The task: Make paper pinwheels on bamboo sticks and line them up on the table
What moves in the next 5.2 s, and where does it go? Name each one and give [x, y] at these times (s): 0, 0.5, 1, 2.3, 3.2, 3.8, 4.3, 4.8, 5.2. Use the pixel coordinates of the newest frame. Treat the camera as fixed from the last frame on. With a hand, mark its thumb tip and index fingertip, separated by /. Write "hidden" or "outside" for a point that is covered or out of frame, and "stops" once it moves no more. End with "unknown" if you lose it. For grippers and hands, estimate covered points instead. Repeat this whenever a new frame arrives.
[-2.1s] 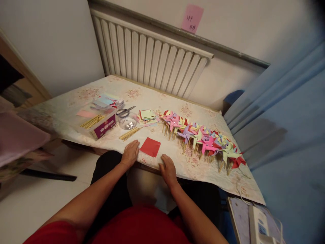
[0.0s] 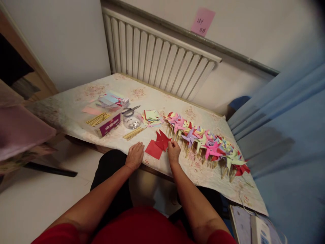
red pinwheel paper: [162, 140] [163, 140] [162, 145] [167, 152] [168, 152] [165, 153] stops
left hand: [143, 151]/[146, 146] [141, 148]/[144, 143] [153, 143]/[155, 146] [161, 150]/[156, 155] [155, 157]/[160, 156] [160, 155]/[158, 158] [159, 149]/[156, 151] [159, 152]/[158, 155] [159, 153]/[156, 156]
right hand: [171, 142]/[169, 144] [171, 140]/[170, 143] [170, 144]/[171, 147] [164, 154]/[164, 148] [166, 152]/[166, 148] [164, 153]/[163, 149] stops

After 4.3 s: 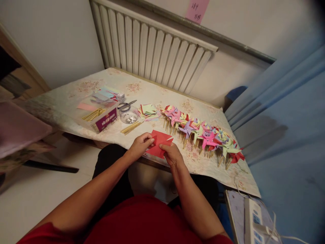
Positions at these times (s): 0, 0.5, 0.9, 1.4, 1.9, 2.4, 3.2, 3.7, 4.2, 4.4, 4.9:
left hand: [155, 140]/[152, 142] [155, 143]/[154, 147] [156, 145]/[153, 147] [155, 145]/[152, 147] [155, 145]/[153, 148] [154, 143]/[152, 137] [159, 146]/[157, 144] stops
right hand: [159, 145]/[160, 144] [158, 146]/[158, 142] [159, 146]/[158, 142] [158, 148]/[158, 143] [158, 147]/[158, 142] [160, 145]/[160, 141] [157, 145]/[158, 142] [161, 148]/[162, 142] [163, 152]/[158, 149] [162, 153]/[156, 151] [158, 149]/[158, 152]

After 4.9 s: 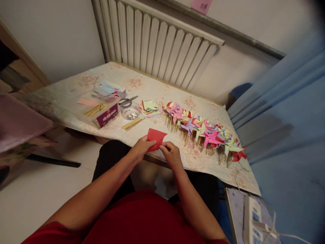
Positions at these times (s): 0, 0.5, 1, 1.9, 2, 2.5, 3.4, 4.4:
red pinwheel paper: [156, 141] [156, 142] [156, 142] [156, 142] [156, 142] [158, 145] [160, 150] [161, 145]
left hand: [159, 142]/[158, 139] [158, 142]/[157, 139] [159, 142]/[157, 140] [158, 143]/[158, 141] [159, 143]/[157, 141] [159, 146]/[159, 144] [160, 153]/[160, 152] [162, 144]/[160, 143]
right hand: [160, 146]/[159, 149] [160, 145]/[161, 149] [159, 144]/[161, 149] [159, 144]/[161, 149] [159, 144]/[161, 149] [167, 139]/[170, 135] [161, 152]/[161, 154] [162, 144]/[162, 145]

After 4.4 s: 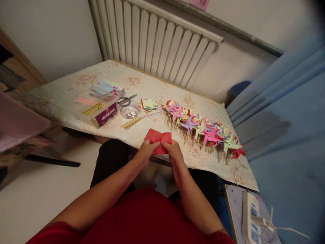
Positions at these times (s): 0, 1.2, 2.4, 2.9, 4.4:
right hand: [162, 142]/[162, 143] [165, 149]/[160, 148] [161, 147]/[160, 151] [162, 147]/[163, 151] [171, 146]/[171, 144]

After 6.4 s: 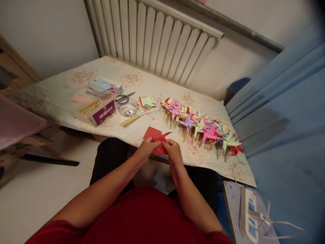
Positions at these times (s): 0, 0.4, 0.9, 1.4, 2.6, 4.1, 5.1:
red pinwheel paper: [160, 144] [160, 144] [158, 143] [158, 144] [158, 144] [158, 144] [155, 132]
left hand: [163, 142]/[160, 141] [162, 142]/[161, 140] [159, 142]/[158, 140] [160, 143]/[159, 141] [162, 146]/[162, 143] [160, 145]/[159, 143] [157, 133]/[158, 132]
right hand: [163, 142]/[163, 145] [163, 143]/[163, 143] [166, 149]/[164, 144] [165, 152]/[161, 147] [162, 147]/[162, 151] [163, 144]/[164, 145] [157, 132]/[160, 135]

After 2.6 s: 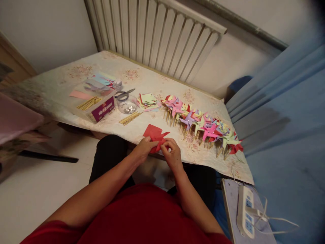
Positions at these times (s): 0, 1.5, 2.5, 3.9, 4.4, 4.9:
red pinwheel paper: [158, 142] [159, 141] [155, 129] hidden hidden [147, 119]
left hand: [162, 143]/[162, 141] [160, 143]/[159, 141] [157, 131]/[158, 130] unknown
right hand: [163, 145]/[162, 149] [164, 142]/[164, 143] [157, 130]/[160, 133] [128, 108]/[128, 108] [127, 105]/[126, 106] [130, 98]/[132, 100]

